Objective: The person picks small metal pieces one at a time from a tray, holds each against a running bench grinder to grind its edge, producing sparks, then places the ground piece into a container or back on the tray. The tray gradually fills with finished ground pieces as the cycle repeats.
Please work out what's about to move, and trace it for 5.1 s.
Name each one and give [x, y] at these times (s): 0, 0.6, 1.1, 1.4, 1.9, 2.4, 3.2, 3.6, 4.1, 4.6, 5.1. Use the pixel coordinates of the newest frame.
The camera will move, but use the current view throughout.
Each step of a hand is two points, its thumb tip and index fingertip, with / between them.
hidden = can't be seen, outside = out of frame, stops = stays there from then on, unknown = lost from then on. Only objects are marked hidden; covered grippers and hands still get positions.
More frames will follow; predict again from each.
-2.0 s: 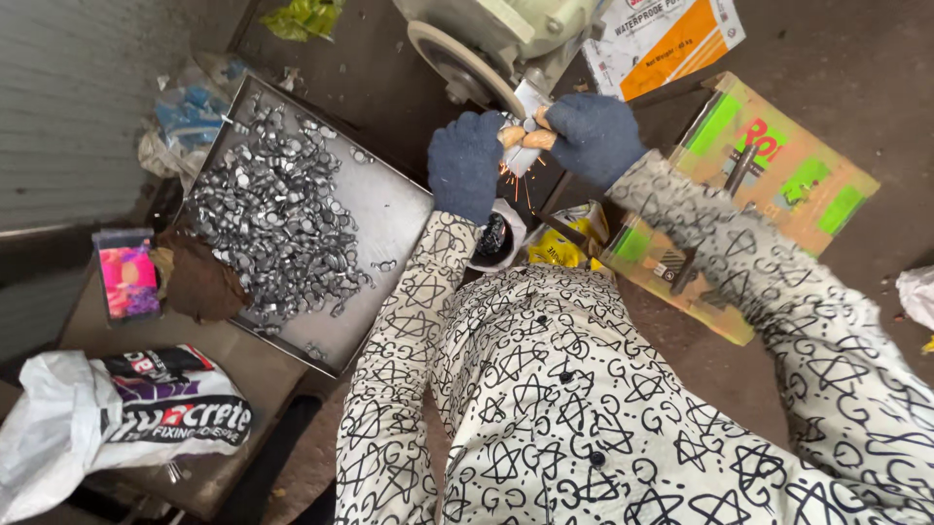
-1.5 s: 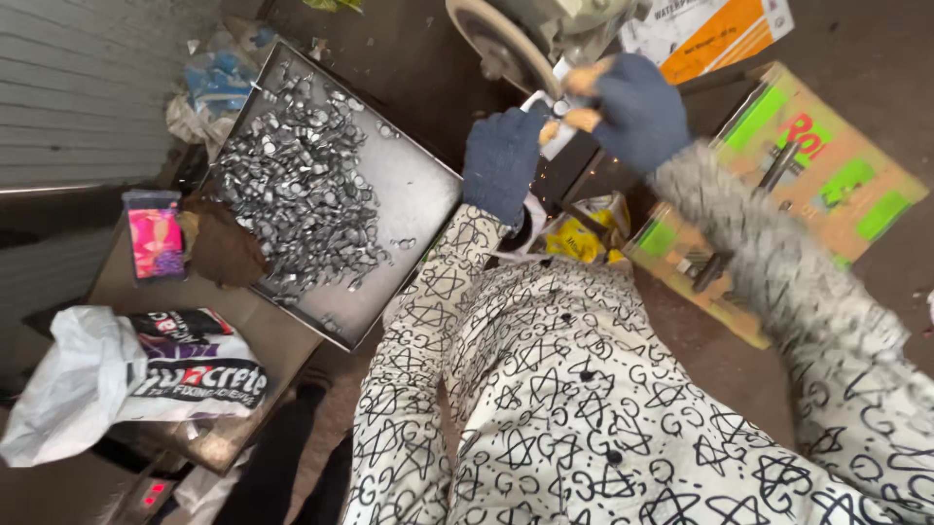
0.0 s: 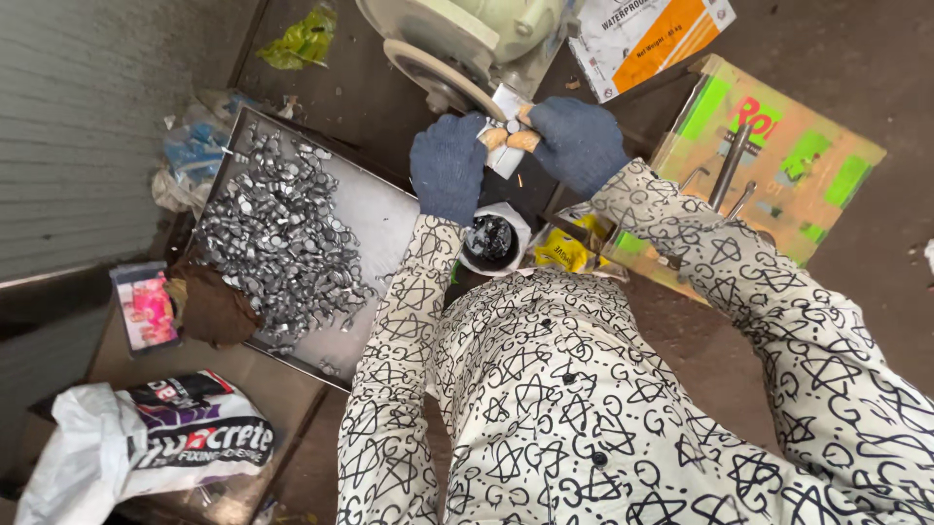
small metal piece: hidden hidden hidden [456, 226] [515, 129] [512, 125] hidden hidden hidden hidden hidden
small metal piece: hidden hidden hidden hidden hidden hidden [491, 194] [507, 131] [515, 128] [524, 210] [508, 255]
left hand: [488, 138]/[479, 127] [497, 146]/[496, 123] [324, 174]/[294, 148] [442, 214]/[444, 183] [487, 141]/[479, 133] [495, 157]/[498, 126] [480, 201]/[479, 162] [485, 154]/[482, 127] [500, 161]/[492, 125] [506, 231]/[506, 203] [468, 282]/[483, 245]
right hand: [511, 146]/[527, 121] [521, 136]/[515, 107] [503, 238]/[485, 244] [466, 246]/[460, 204] [517, 151]/[530, 129] [533, 127]/[520, 98] [496, 218]/[497, 178] [517, 151]/[524, 127] [536, 136]/[522, 114] [528, 226]/[523, 193] [521, 240]/[498, 233]

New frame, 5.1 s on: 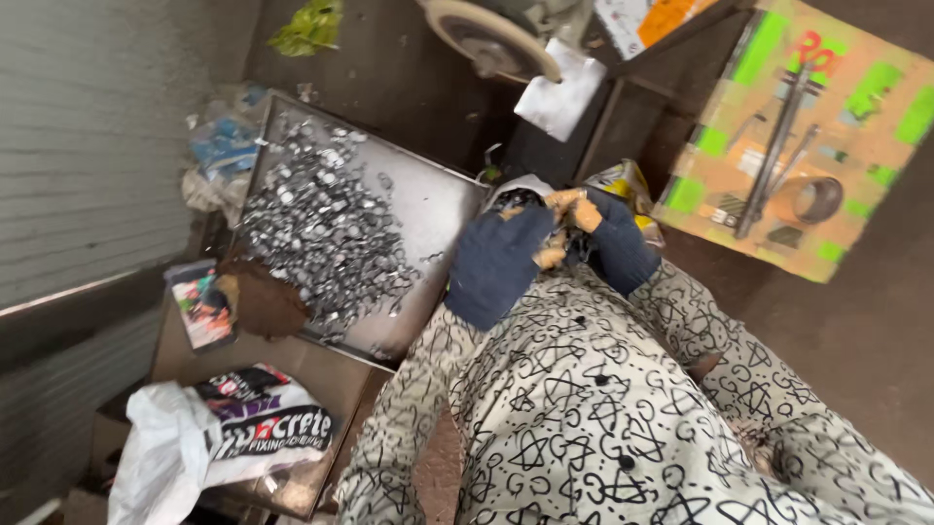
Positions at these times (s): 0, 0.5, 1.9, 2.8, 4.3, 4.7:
left hand: [524, 250]/[538, 211] [459, 192]/[455, 153] [542, 114]/[534, 83] [538, 176]/[521, 131] [406, 171]/[395, 165] [538, 140]/[529, 94]
right hand: [577, 202]/[550, 198] [513, 215]/[510, 179] [572, 95]/[562, 68] [556, 184]/[554, 151] [538, 225]/[531, 213] [555, 154]/[565, 125]

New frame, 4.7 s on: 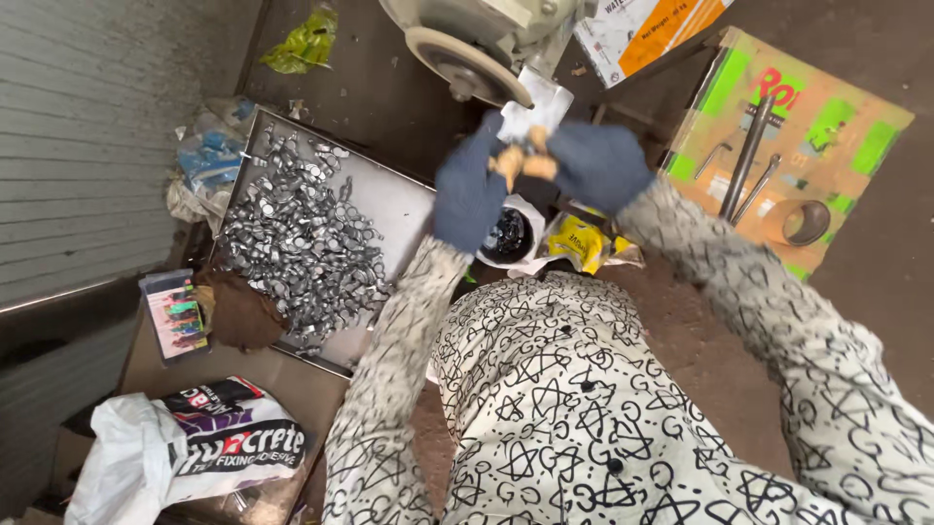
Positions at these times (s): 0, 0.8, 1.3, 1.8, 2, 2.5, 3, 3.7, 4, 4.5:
small metal piece: [525, 149] [535, 112] hidden hidden hidden hidden hidden hidden hidden hidden
small metal piece: hidden hidden hidden [502, 194] [530, 139] [535, 112] [531, 113] hidden hidden hidden
left hand: [511, 163]/[503, 119] [519, 143]/[513, 107] [492, 177]/[469, 157] [493, 188]/[489, 161] [519, 148]/[505, 107] [501, 134]/[496, 111] [515, 146]/[515, 117] [382, 200]/[384, 187] [396, 204]/[378, 175] [453, 197]/[442, 172]
right hand: [527, 176]/[536, 149] [561, 115]/[540, 93] [557, 208]/[543, 215] [520, 208]/[513, 212] [536, 155]/[539, 133] [542, 131]/[549, 104] [546, 116]/[540, 89] [493, 228]/[498, 205] [510, 225]/[510, 203] [510, 220]/[507, 191]

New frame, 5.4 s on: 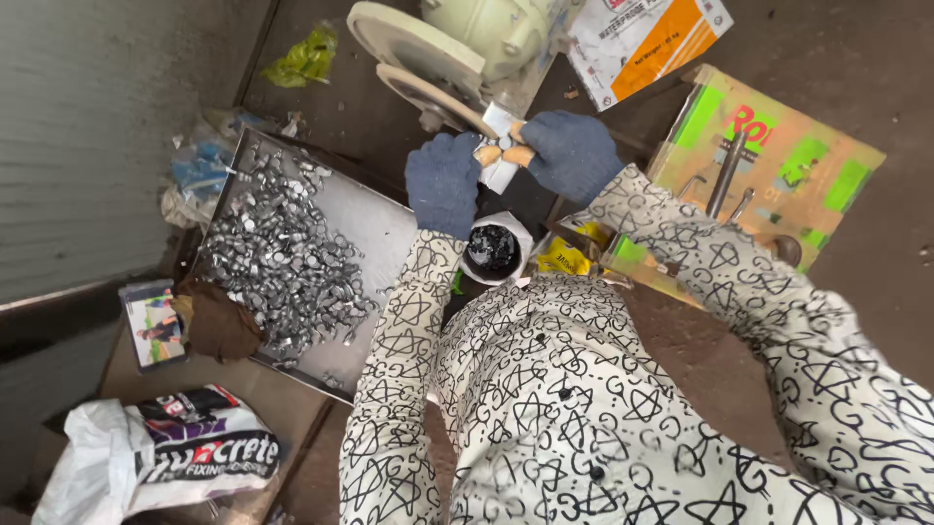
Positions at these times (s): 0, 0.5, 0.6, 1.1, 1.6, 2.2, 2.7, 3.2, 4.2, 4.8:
small metal piece: hidden hidden hidden hidden hidden hidden hidden [498, 172] [532, 210] hidden
left hand: [475, 160]/[473, 140] [498, 185]/[497, 154] [505, 207]/[509, 179] [389, 253]/[388, 234] [485, 158]/[477, 145] [487, 169]/[481, 138] [365, 239]/[343, 207] [478, 177]/[475, 149] [506, 223]/[505, 194] [425, 234]/[414, 208]
right hand: [507, 163]/[520, 143] [517, 149]/[506, 127] [533, 158]/[529, 136] [466, 269]/[463, 255] [509, 165]/[521, 144] [520, 145]/[504, 128] [512, 257]/[500, 252] [496, 195]/[510, 170] [544, 189]/[524, 191] [449, 268]/[462, 244]

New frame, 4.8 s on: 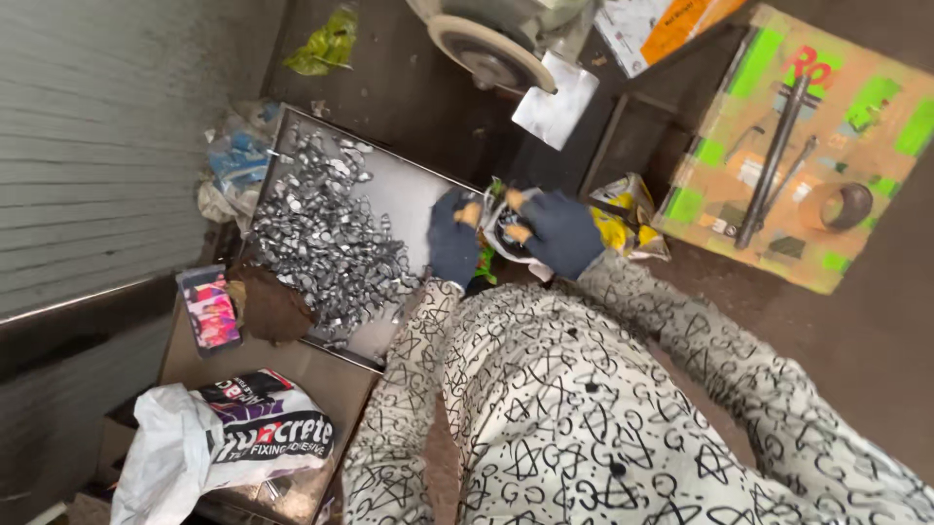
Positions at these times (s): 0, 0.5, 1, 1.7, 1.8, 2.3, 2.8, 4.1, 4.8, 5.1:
left hand: [473, 200]/[461, 173] [531, 127]/[530, 104] [534, 131]/[521, 100] [531, 122]/[532, 87] [538, 121]/[542, 94] [403, 205]/[382, 195] [536, 127]/[523, 90] [442, 186]/[424, 189] [535, 126]/[527, 98] [532, 118]/[522, 94]
right hand: [504, 229]/[516, 204] [558, 125]/[564, 108] [561, 124]/[566, 98] [577, 91]/[550, 79] [571, 103]/[553, 79] [543, 226]/[527, 226] [559, 137]/[567, 108] [556, 219]/[540, 227] [563, 123]/[572, 99] [567, 112]/[573, 89]

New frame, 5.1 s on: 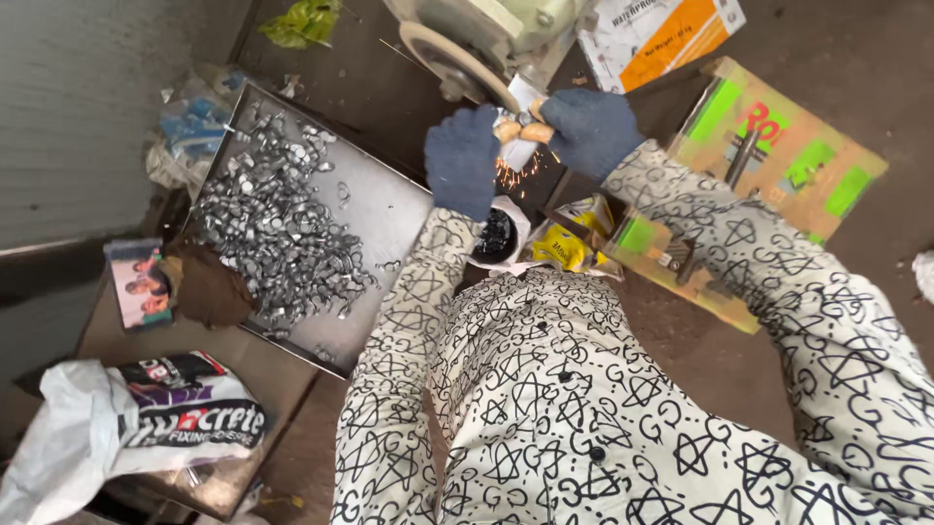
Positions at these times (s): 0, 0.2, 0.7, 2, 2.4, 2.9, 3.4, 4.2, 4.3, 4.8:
small metal piece: hidden hidden hidden hidden hidden hidden hidden [486, 209] [501, 176] [520, 121]
left hand: [497, 133]/[490, 109] [504, 143]/[500, 109] [453, 196]/[442, 174] [490, 137]/[489, 115] [497, 145]/[498, 115] [386, 132]/[360, 99] [364, 172]/[348, 143] [473, 200]/[478, 193] [483, 173]/[487, 161] [487, 134]/[485, 120]
right hand: [529, 134]/[538, 113] [540, 125]/[528, 103] [526, 215]/[513, 216] [524, 140]/[541, 119] [542, 120]/[526, 103] [518, 207]/[505, 221] [503, 244]/[510, 235] [499, 222]/[506, 198] [510, 197]/[522, 175] [520, 141]/[537, 121]

